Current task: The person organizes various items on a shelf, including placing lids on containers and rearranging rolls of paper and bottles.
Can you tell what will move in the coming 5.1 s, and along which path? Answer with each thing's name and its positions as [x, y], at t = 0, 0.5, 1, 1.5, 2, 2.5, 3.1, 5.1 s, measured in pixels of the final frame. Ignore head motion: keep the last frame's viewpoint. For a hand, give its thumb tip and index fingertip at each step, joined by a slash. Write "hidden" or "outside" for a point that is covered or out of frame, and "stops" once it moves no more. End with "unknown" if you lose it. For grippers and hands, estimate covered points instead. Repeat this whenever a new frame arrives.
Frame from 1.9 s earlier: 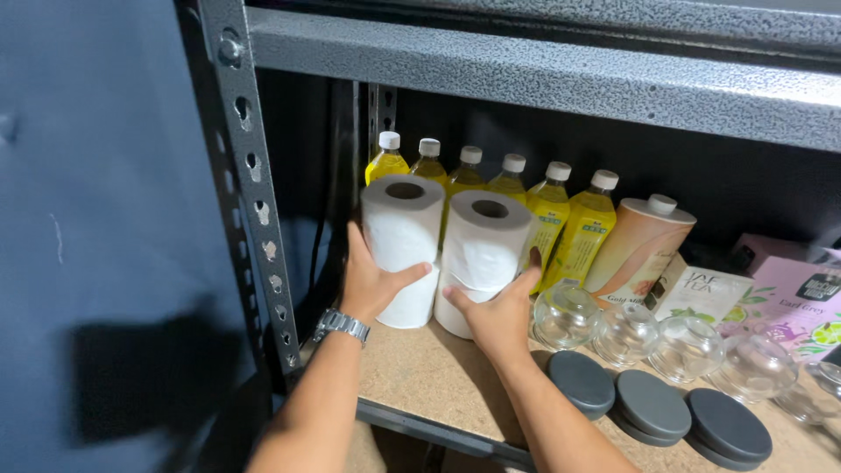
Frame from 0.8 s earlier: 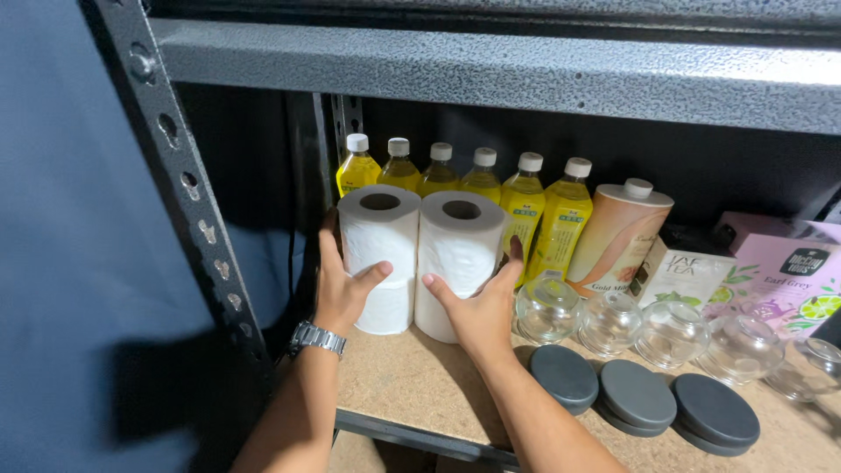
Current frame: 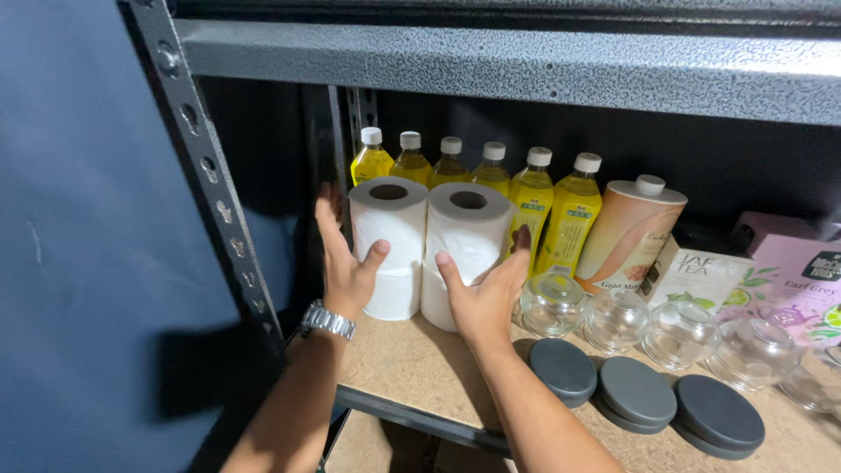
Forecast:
left hand: [407, 255]/[335, 189] outside/[266, 431] outside outside outside outside outside unknown
right hand: [449, 255]/[530, 238] [438, 302]/[530, 258] outside outside outside outside outside unknown

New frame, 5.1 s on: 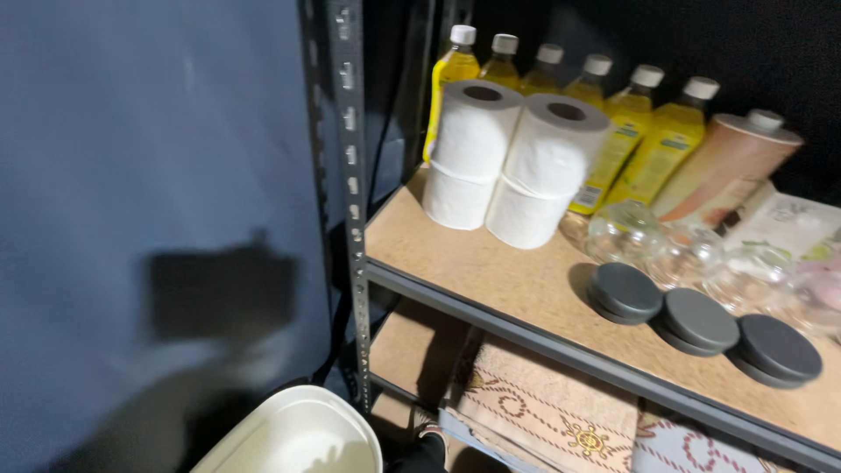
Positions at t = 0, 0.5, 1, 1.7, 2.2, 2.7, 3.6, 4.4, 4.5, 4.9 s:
dark grey round stone: [626, 288] [626, 288] [626, 288] [635, 281] [626, 295] [626, 295] [628, 280] outside outside [301, 469]

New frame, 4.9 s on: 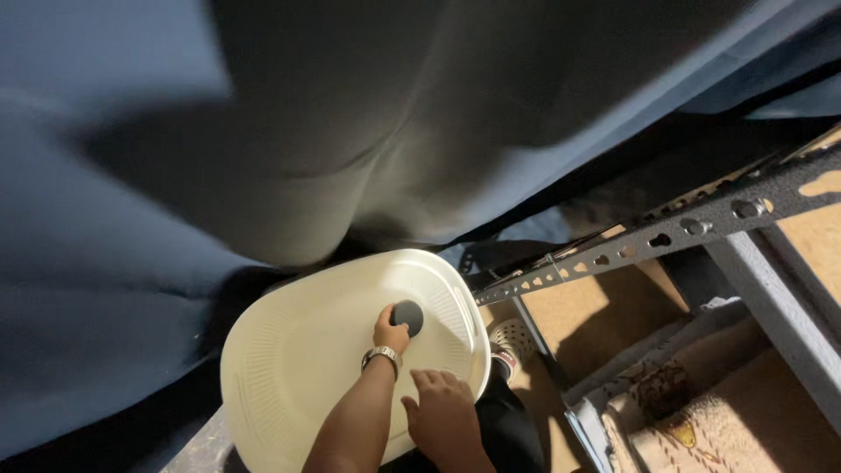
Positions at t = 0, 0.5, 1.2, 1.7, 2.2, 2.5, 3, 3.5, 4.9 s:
dark grey round stone: outside outside outside outside outside outside [376, 365] [403, 307] [402, 296]
left hand: [402, 323]/[394, 302] [420, 352]/[367, 321] outside outside outside outside/[751, 467] [371, 366]/[369, 353] [396, 319]/[391, 309] [383, 342]/[385, 339]
right hand: [407, 392]/[416, 365] [407, 403]/[429, 357] outside outside outside outside [401, 361]/[403, 339] [413, 372]/[419, 347] [416, 392]/[407, 375]

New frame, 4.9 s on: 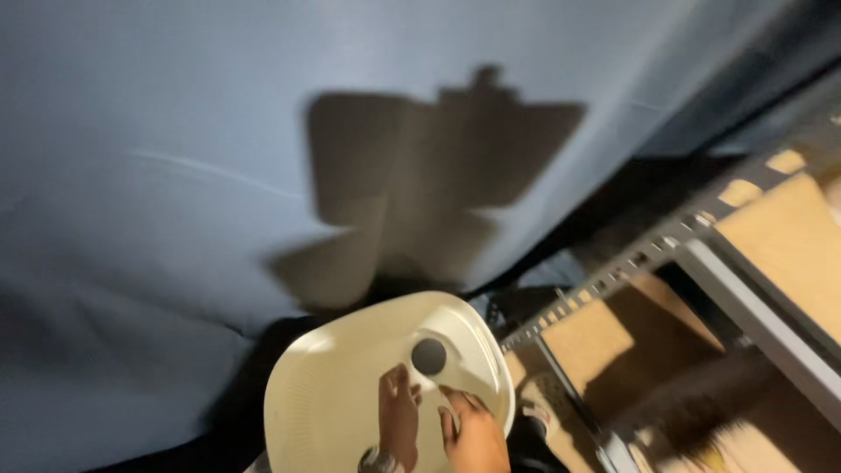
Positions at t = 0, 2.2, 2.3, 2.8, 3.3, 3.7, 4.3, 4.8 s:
grey round stone: hidden [571, 417] [501, 392] [427, 370] [428, 362] stops
left hand: [405, 386]/[407, 385] [512, 414]/[505, 381] [464, 398]/[455, 377] [410, 353]/[408, 347] [408, 355]/[405, 348] [419, 349]/[409, 342] [431, 374]/[412, 345] [422, 377]/[404, 340]
right hand: [437, 435]/[427, 418] [534, 454]/[563, 407] [488, 432]/[504, 386] [434, 377]/[442, 345] [436, 370]/[440, 349] [442, 369]/[454, 354] [436, 371]/[452, 371] [438, 361]/[450, 357]

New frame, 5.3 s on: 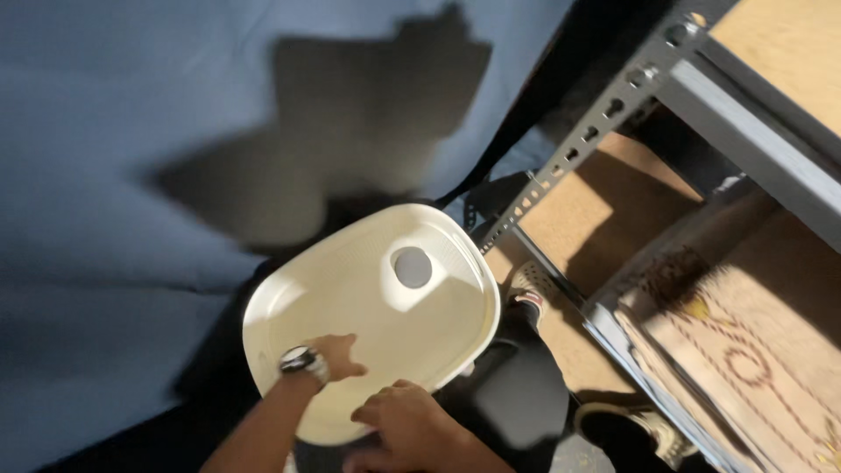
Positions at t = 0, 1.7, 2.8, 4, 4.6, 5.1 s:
grey round stone: hidden hidden outside [550, 264] [415, 279] [411, 269]
left hand: [354, 363]/[343, 326] outside outside [477, 272]/[470, 266] [402, 280]/[398, 272] [400, 274]/[393, 264]
right hand: [367, 456]/[381, 410] outside outside [516, 264]/[523, 256] [425, 286]/[433, 272] [425, 282]/[436, 271]

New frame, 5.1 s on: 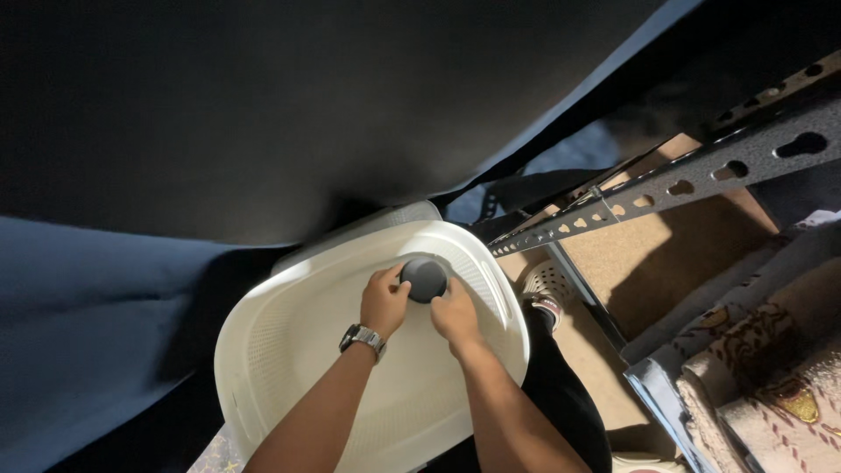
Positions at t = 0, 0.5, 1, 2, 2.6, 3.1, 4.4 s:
left hand: [408, 282]/[401, 266] [412, 275]/[393, 265] [452, 386]/[445, 314] unknown
right hand: [438, 297]/[450, 281] [439, 294]/[461, 276] [536, 426]/[604, 383] unknown

